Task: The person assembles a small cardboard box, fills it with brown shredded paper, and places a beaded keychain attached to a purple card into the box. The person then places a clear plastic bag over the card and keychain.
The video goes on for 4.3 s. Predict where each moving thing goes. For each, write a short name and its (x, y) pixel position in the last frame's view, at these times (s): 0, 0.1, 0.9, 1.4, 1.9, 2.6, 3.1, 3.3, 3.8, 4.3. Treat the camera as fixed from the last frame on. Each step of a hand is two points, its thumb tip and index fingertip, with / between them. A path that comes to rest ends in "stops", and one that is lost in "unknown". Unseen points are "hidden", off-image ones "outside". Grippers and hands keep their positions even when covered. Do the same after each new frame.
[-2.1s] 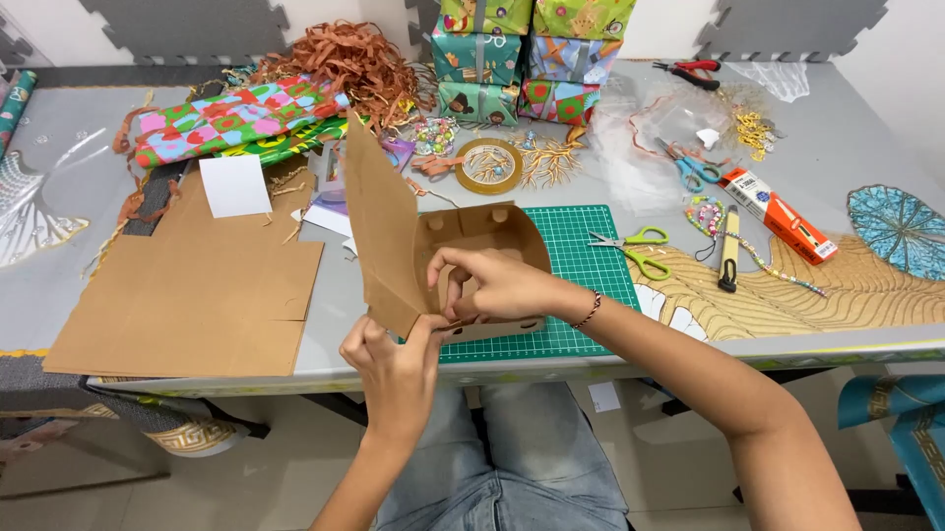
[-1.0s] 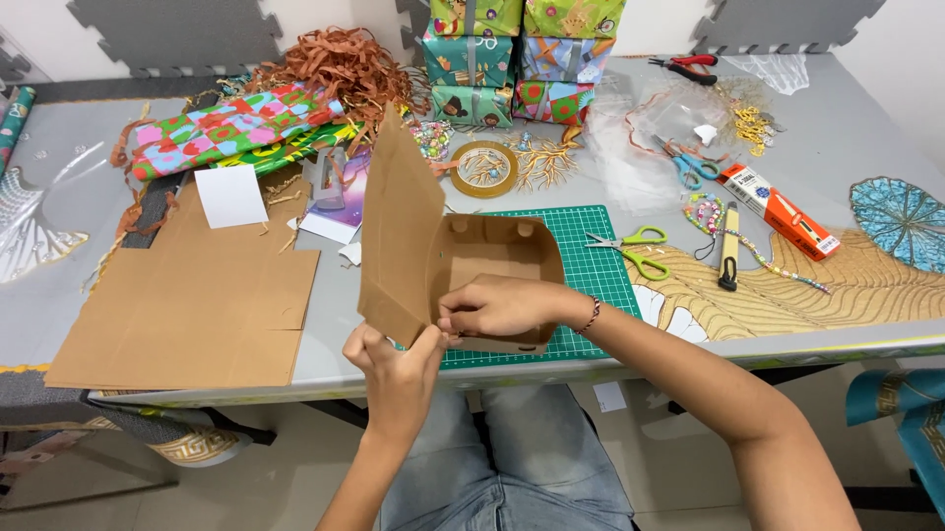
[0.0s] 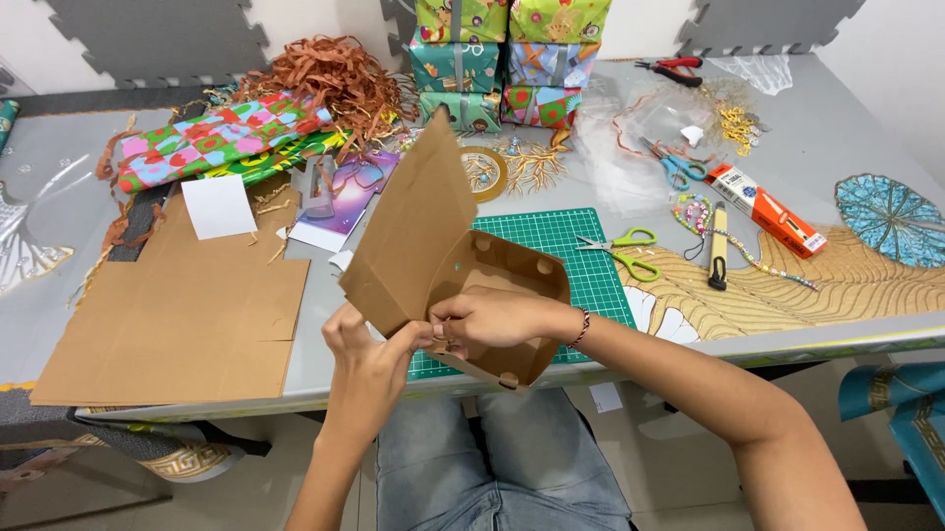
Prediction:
left hand: (415, 334)/(428, 334) (419, 334)/(430, 338) (436, 357)/(437, 348) (428, 345)/(420, 344) (421, 340)/(413, 358) (395, 356)/(410, 373) (411, 348)/(424, 360) (401, 337)/(419, 353) (416, 335)/(412, 349) (398, 286)/(390, 280)
right hand: (440, 325)/(456, 346) (443, 325)/(453, 350) (435, 342)/(448, 362) (430, 336)/(454, 353) (435, 338)/(452, 357) (427, 334)/(438, 348) (415, 326)/(424, 341) (412, 328)/(423, 347) (464, 252)/(488, 259) (489, 267)/(518, 215)

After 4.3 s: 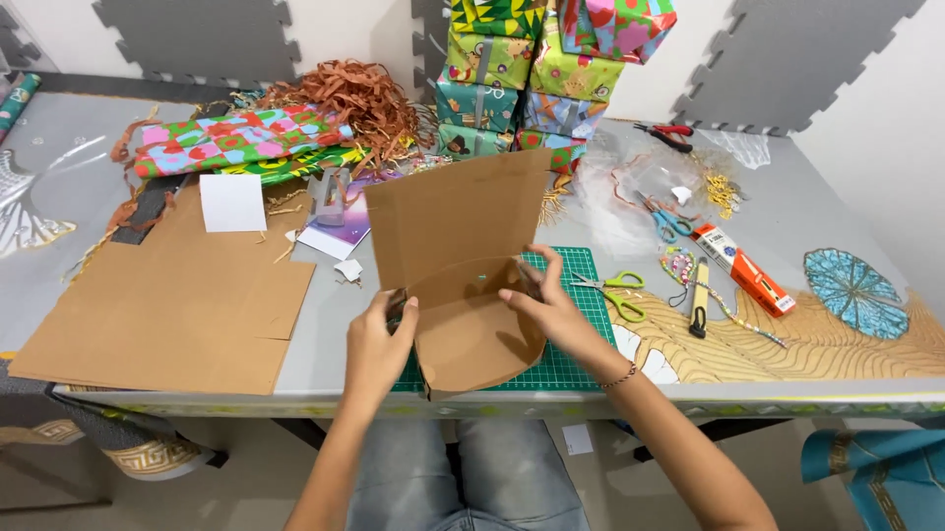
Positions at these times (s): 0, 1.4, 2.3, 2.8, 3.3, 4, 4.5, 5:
small brown cardboard box: (465, 285) (517, 246) stops
bunch of brown shredded paper: (351, 97) (369, 47) hidden hidden outside (506, 248) (528, 280) (527, 268)
pile of brown shredded paper: hidden (359, 116) (334, 109) (368, 130) (385, 103) stops
left hand: (411, 298)/(401, 292) outside unknown

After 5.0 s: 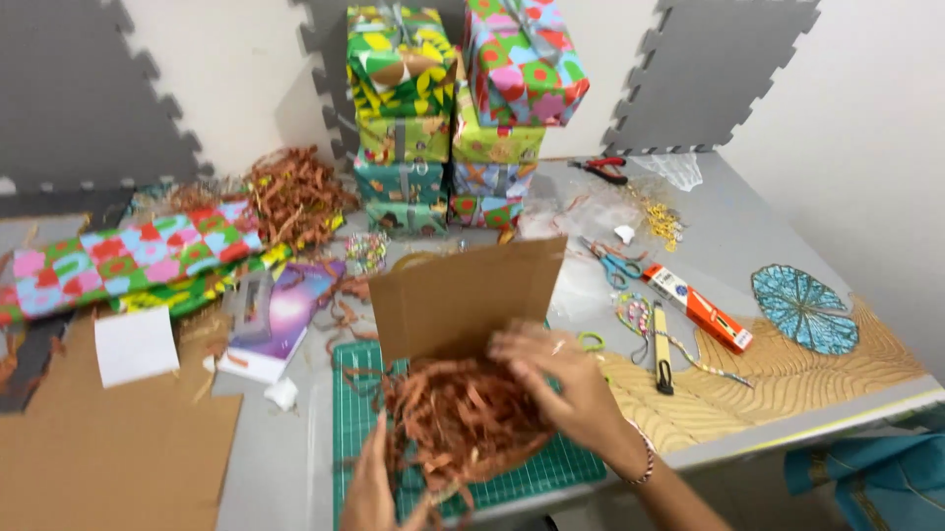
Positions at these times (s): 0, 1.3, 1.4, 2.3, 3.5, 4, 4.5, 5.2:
small brown cardboard box: (465, 358) (468, 339) (468, 339) (468, 339) (435, 336) (446, 331) (456, 342) (456, 353)
bunch of brown shredded paper: (461, 416) (461, 416) (461, 416) (432, 388) (425, 331) stops
purple keychain card: (278, 320) (278, 320) (278, 320) (278, 320) (278, 320) (278, 320) (278, 320) (275, 289)
left hand: (438, 487)/(383, 422) (387, 383)/(393, 357) (369, 351)/(369, 349) (435, 424)/(419, 428) (359, 355)/(354, 341) (356, 355)/(364, 385) (319, 337)/(325, 361) (263, 334)/(255, 303)
right hand: (515, 371)/(497, 362) (502, 486)/(515, 428) (498, 472)/(501, 439) (456, 436)/(469, 418) (509, 295)/(519, 267) (568, 266)/(547, 298) (549, 273)/(560, 253) (510, 311)/(502, 299)

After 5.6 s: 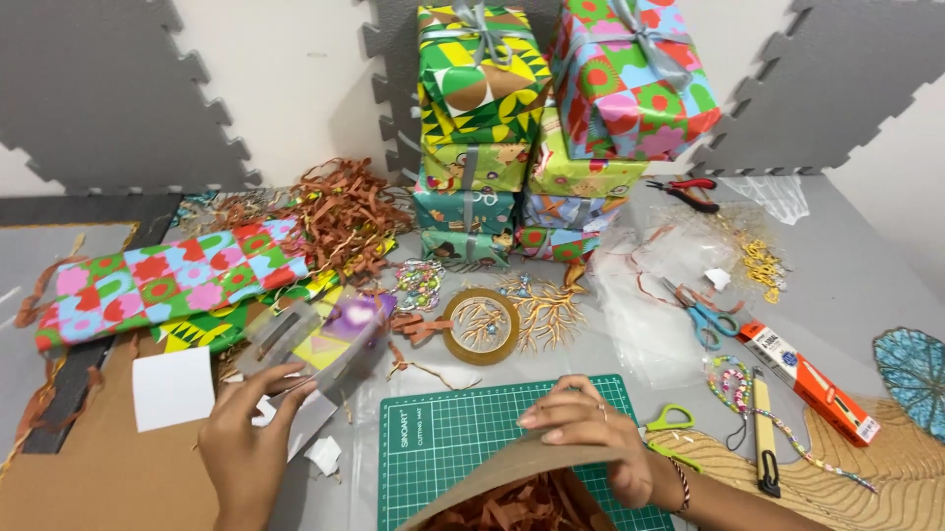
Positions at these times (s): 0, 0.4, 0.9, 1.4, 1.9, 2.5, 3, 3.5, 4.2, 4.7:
small brown cardboard box: (509, 487) (516, 446) (512, 406) stops
purple keychain card: (328, 354) (328, 343) (365, 350) (367, 366) (318, 366) (305, 369) (324, 372) (333, 375) (331, 369) (312, 364)
beaded keychain: (418, 283) (418, 283) (418, 283) (418, 283) (418, 283) (418, 283) (413, 284) (423, 262) (408, 276) (427, 274)
left hand: (306, 387)/(295, 368) (293, 381)/(287, 390) (388, 434)/(381, 429) (356, 399)/(366, 376) (351, 402)/(328, 353) (356, 412)/(317, 360) (360, 412)/(336, 360) (364, 413)/(346, 366) (363, 411)/(347, 361) (323, 400)/(337, 361)
right hand: (614, 469)/(545, 440) (663, 329)/(567, 370) (416, 332)/(411, 336) (393, 338)/(387, 340) (492, 393)/(487, 418) (442, 267)/(439, 269) (439, 285)/(442, 284) (434, 240)/(438, 245) (440, 226)/(435, 237) (452, 264)/(457, 231)

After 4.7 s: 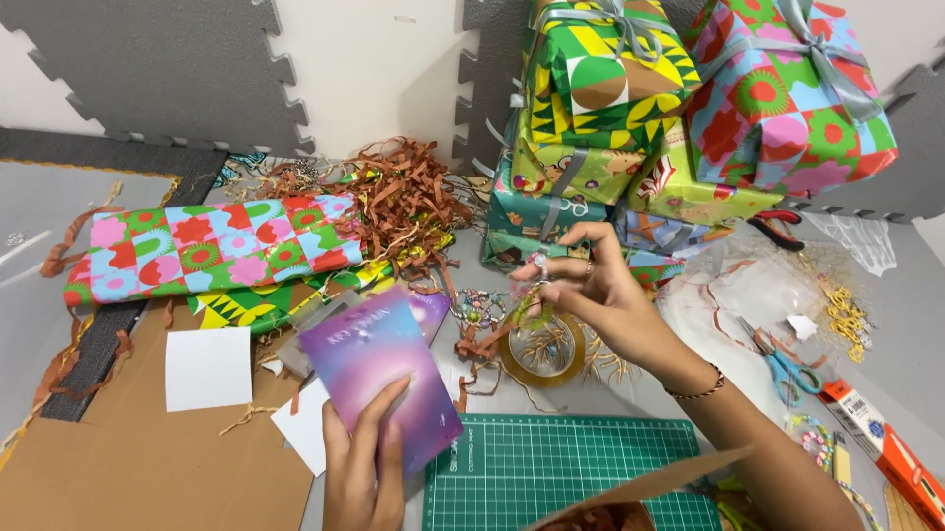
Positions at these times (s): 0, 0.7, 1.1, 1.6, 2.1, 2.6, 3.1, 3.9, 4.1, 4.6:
small brown cardboard box: (628, 499) (628, 499) outside outside stops
purple keychain card: (381, 383) outside outside outside outside outside outside outside outside outside
beaded keychain: (529, 299) outside outside outside outside outside outside outside outside outside
left hand: (389, 426)/(404, 379) outside outside outside outside outside outside outside outside outside
right hand: (552, 289)/(564, 251) outside outside outside outside outside outside outside outside outside

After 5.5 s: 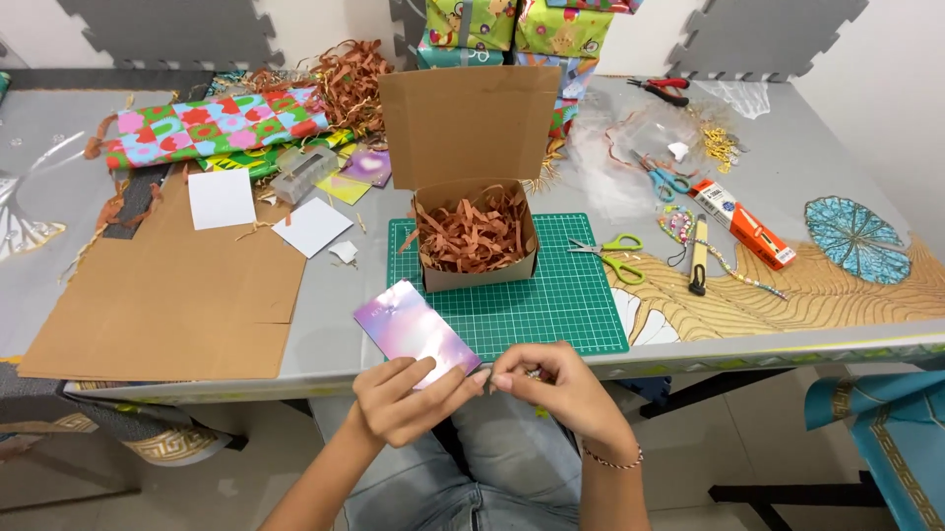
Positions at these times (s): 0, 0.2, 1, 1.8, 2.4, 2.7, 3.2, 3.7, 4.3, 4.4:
purple keychain card: (415, 338) (415, 338) (415, 338) (415, 338) (415, 338) (415, 338) (415, 338) (415, 338) (433, 350) (433, 349)
beaded keychain: (524, 388) (532, 389) (528, 419) (567, 406) (568, 411) (533, 415) (582, 387) (515, 401) (516, 372) (509, 359)
left hand: (477, 376)/(478, 377) (482, 393)/(475, 386) (497, 407)/(503, 450) (498, 420)/(507, 405) (494, 414)/(502, 409) (501, 414)/(502, 418) (493, 414)/(493, 451) (399, 371)/(420, 419) (398, 314)/(374, 321) (384, 315)/(380, 321)
right hand: (492, 374)/(491, 393) (495, 392)/(490, 398) (518, 423)/(518, 415) (514, 412)/(512, 413) (521, 417)/(518, 411) (527, 416)/(520, 407) (544, 426)/(512, 418) (512, 395)/(520, 389) (476, 362)/(476, 361) (471, 351)/(468, 349)

